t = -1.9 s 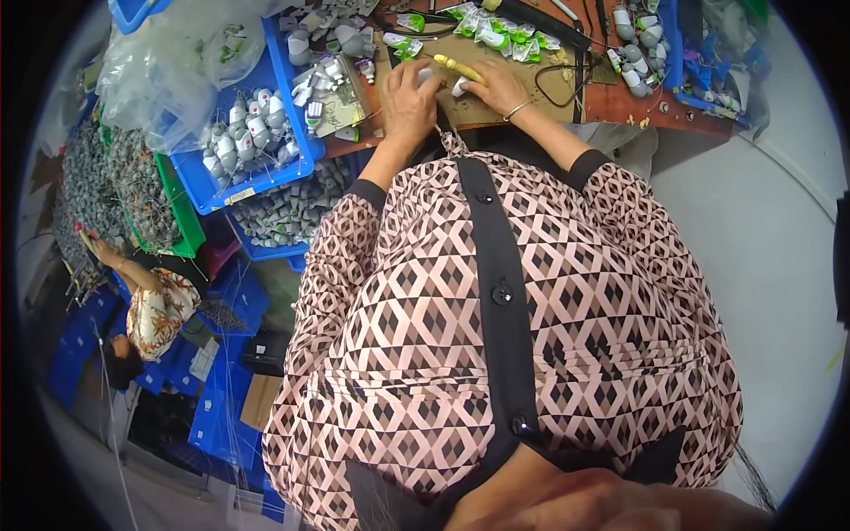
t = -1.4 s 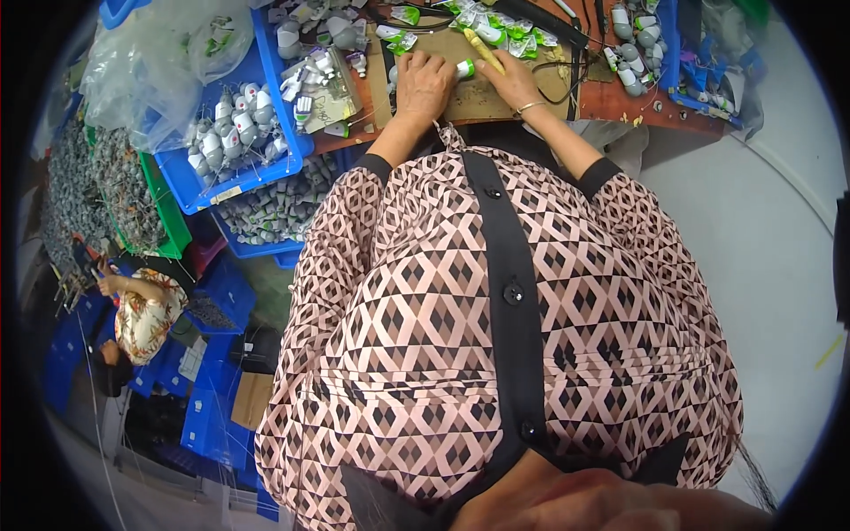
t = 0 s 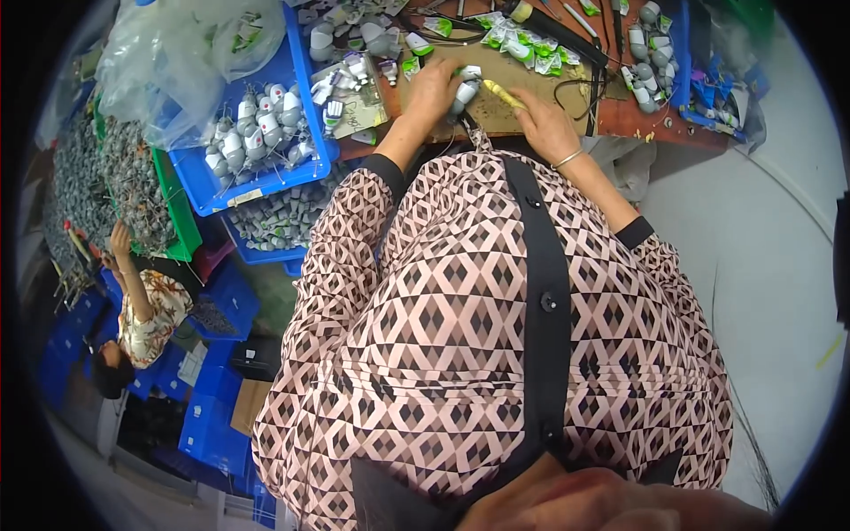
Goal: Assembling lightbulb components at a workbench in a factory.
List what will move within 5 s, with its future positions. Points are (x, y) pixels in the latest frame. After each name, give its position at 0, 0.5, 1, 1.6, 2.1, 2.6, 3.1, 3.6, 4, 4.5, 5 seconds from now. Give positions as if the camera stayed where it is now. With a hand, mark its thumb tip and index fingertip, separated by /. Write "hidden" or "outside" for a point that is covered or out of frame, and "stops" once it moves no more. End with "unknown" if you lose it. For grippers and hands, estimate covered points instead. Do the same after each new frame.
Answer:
yellow-handled pick tool: (503, 94) (496, 98) (490, 97) (499, 97) (463, 66) (509, 59) (549, 53) (559, 100) (565, 70) (791, 84) (796, 120)
grey and white bulb component: (465, 93) (467, 99) (470, 103) (472, 95) (463, 83) (470, 100) (477, 117) (415, 84) (305, 53) hidden hidden
left hand: (463, 78)/(458, 66) (465, 84)/(456, 75) (466, 90)/(460, 83) (464, 95)/(462, 85) (457, 80)/(456, 73) (488, 89)/(492, 88) (482, 113)/(472, 92) (420, 99)/(400, 78) (311, 64)/(283, 58) (259, 99)/(239, 102) (294, 104)/(280, 95)
right hand: (518, 109)/(511, 87) (513, 112)/(501, 95) (511, 116)/(496, 103) (526, 117)/(516, 98) (471, 85)/(472, 66) (505, 70)/(499, 81) (535, 64)/(546, 57) (547, 113)/(553, 109) (547, 87)/(557, 79) (780, 73)/(776, 77) (791, 127)/(801, 125)

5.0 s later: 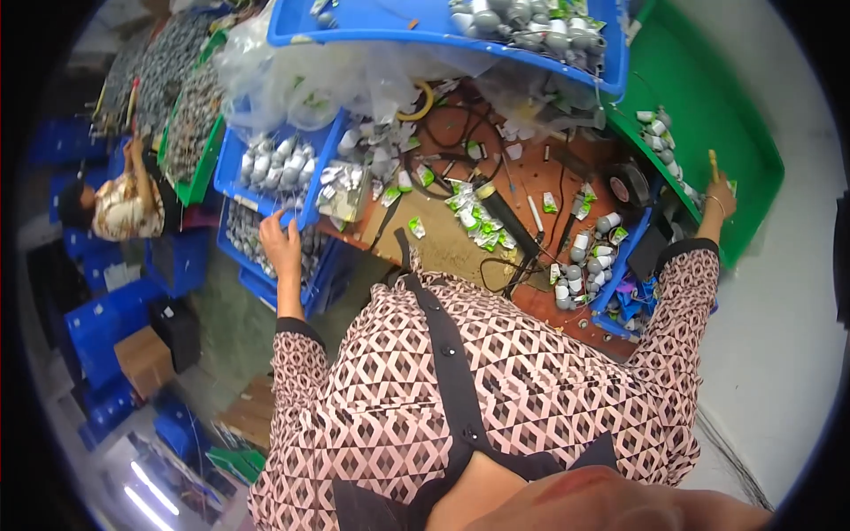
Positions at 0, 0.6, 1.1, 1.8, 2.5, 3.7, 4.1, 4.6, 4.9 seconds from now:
yellow-handled pick tool: (715, 169) (535, 220) (505, 237) (474, 210) (454, 212) (439, 222) stops
grey and white bulb component: hidden (488, 199) hidden hidden (418, 195) (421, 219) (422, 216) (425, 212) (431, 212)
left hand: (292, 221)/(282, 211) (448, 209)/(458, 213) (467, 223)/(473, 222) (430, 212)/(419, 190) (416, 198)/(415, 187) (424, 216)/(420, 208) (427, 218)/(421, 210) stops
right hand: (711, 178)/(721, 170) (520, 224)/(517, 202) (490, 239)/(493, 226) (456, 222)/(456, 224) (463, 225)/(462, 209) (455, 234)/(448, 222) (455, 236)/(448, 226) (449, 241)/(450, 236) (445, 238)/(446, 236)

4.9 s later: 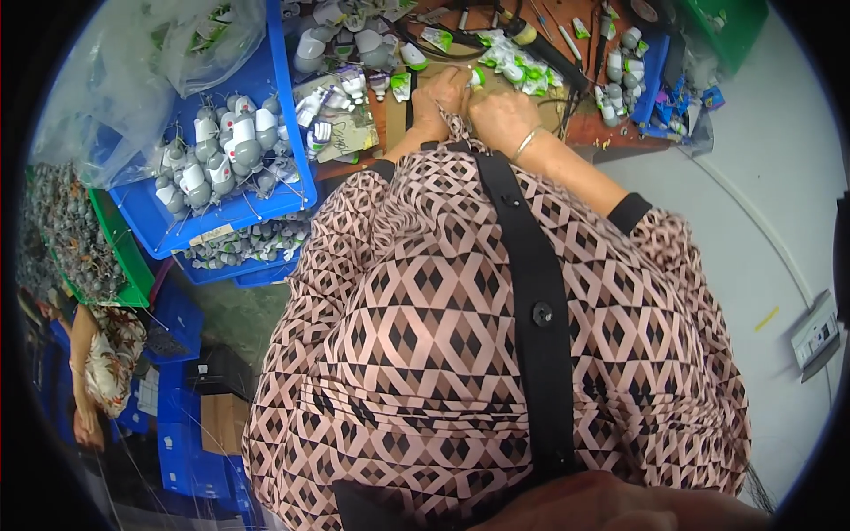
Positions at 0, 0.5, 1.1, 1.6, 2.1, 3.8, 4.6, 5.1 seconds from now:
yellow-handled pick tool: (484, 93) (496, 96) (520, 104) (552, 126) (586, 152) (623, 121) (639, 147) (574, 139)
grey and white bulb component: (470, 81) (466, 80) (464, 95) (462, 108) stops
left hand: (467, 90)/(464, 79) (473, 90)/(469, 66) (498, 113)/(487, 102) (531, 113)/(519, 106) (531, 92)/(528, 68) (534, 101)/(522, 97) (538, 134)/(521, 132) (512, 97)/(514, 57)
right hand: (489, 115)/(490, 112) (517, 108)/(508, 98) (566, 124)/(545, 102) (534, 127)/(520, 113) (537, 88)/(535, 107) (541, 117)/(543, 111) (551, 146)/(548, 135) (527, 77)/(525, 95)

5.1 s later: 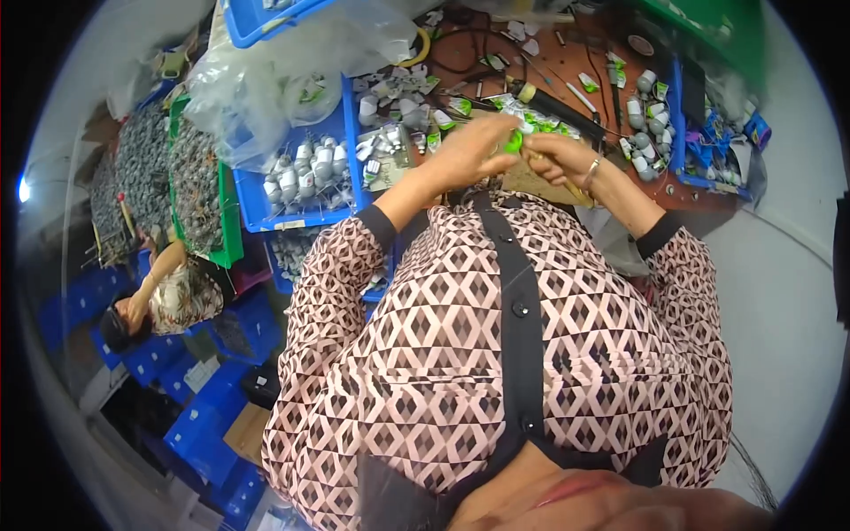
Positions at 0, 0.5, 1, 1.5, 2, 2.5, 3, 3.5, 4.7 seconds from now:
yellow-handled pick tool: (574, 190) (623, 192) (619, 203) (616, 214) (612, 226) hidden hidden hidden (525, 150)
grey and white bulb component: (482, 166) (482, 166) (482, 166) (482, 166) hidden hidden hidden hidden (467, 144)
left hand: (519, 157)/(520, 122) (542, 186)/(528, 190) (550, 195)/(533, 184) (544, 184)/(532, 182) (535, 200)/(533, 166) (539, 203)/(539, 174) (568, 223)/(556, 212) (533, 183)/(521, 170) (471, 159)/(457, 141)
right hand: (533, 139)/(532, 154) (552, 198)/(552, 195) (551, 193)/(556, 196) (549, 185)/(556, 187) (547, 181)/(557, 197) (550, 194)/(548, 197) (582, 215)/(585, 212) (548, 176)/(558, 189) (515, 149)/(512, 142)

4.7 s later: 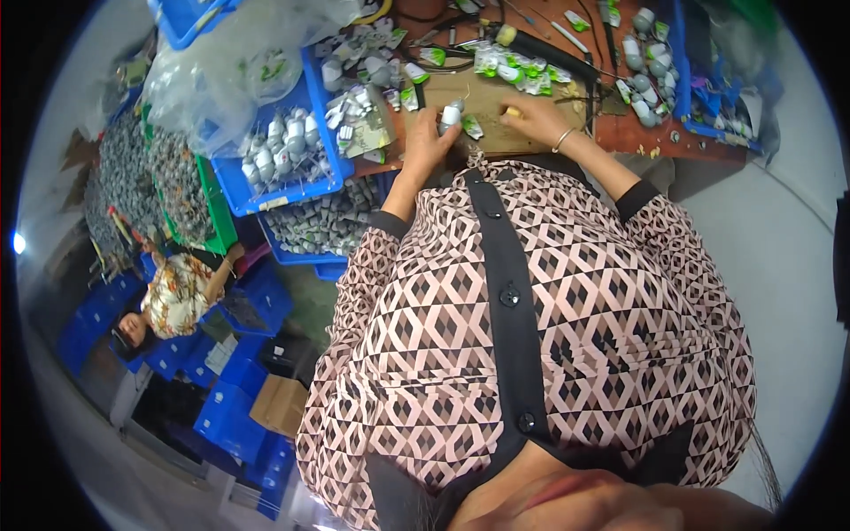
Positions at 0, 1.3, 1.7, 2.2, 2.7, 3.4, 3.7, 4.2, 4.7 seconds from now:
yellow-handled pick tool: (514, 113) (671, 38) hidden hidden hidden (723, 59) (648, 75) (507, 127) (547, 133)
grey and white bulb component with green tag: hidden hidden hidden hidden hidden hidden (722, 73) (482, 116) (485, 101)
left hand: (458, 128)/(442, 111) (347, 89)/(332, 77) (383, 96)/(373, 81) (376, 111)/(368, 100) (392, 97)/(385, 84) (388, 128)/(383, 118) (424, 89)/(421, 72) (479, 91)/(493, 93) (481, 106)/(484, 91)
right hand: (503, 112)/(499, 106) (655, 33)/(655, 29) unknown

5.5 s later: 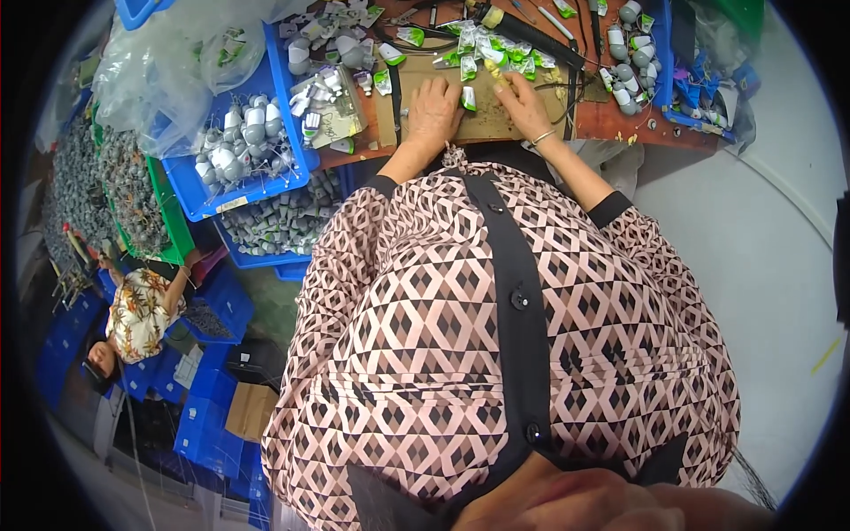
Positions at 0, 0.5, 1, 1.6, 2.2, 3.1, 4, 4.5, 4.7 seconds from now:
yellow-handled pick tool: (498, 74) (495, 115) (481, 123) (473, 121) (486, 110) (507, 93) outside outside hidden
grey and white bulb component with green tag: (455, 105) (456, 105) (456, 110) (460, 114) (430, 133) (433, 121) outside outside outside
left hand: (459, 111)/(457, 91) (460, 110)/(453, 95) (457, 114)/(452, 101) (459, 120)/(456, 106) (477, 129)/(483, 139) (438, 129)/(428, 112) outside (195, 41)/(189, 35) (195, 68)/(189, 60)
right hand: (498, 89)/(500, 81) (504, 128)/(500, 105) (497, 133)/(487, 118) (496, 138)/(486, 128) (498, 152)/(494, 144) (521, 113)/(512, 90) outside unknown

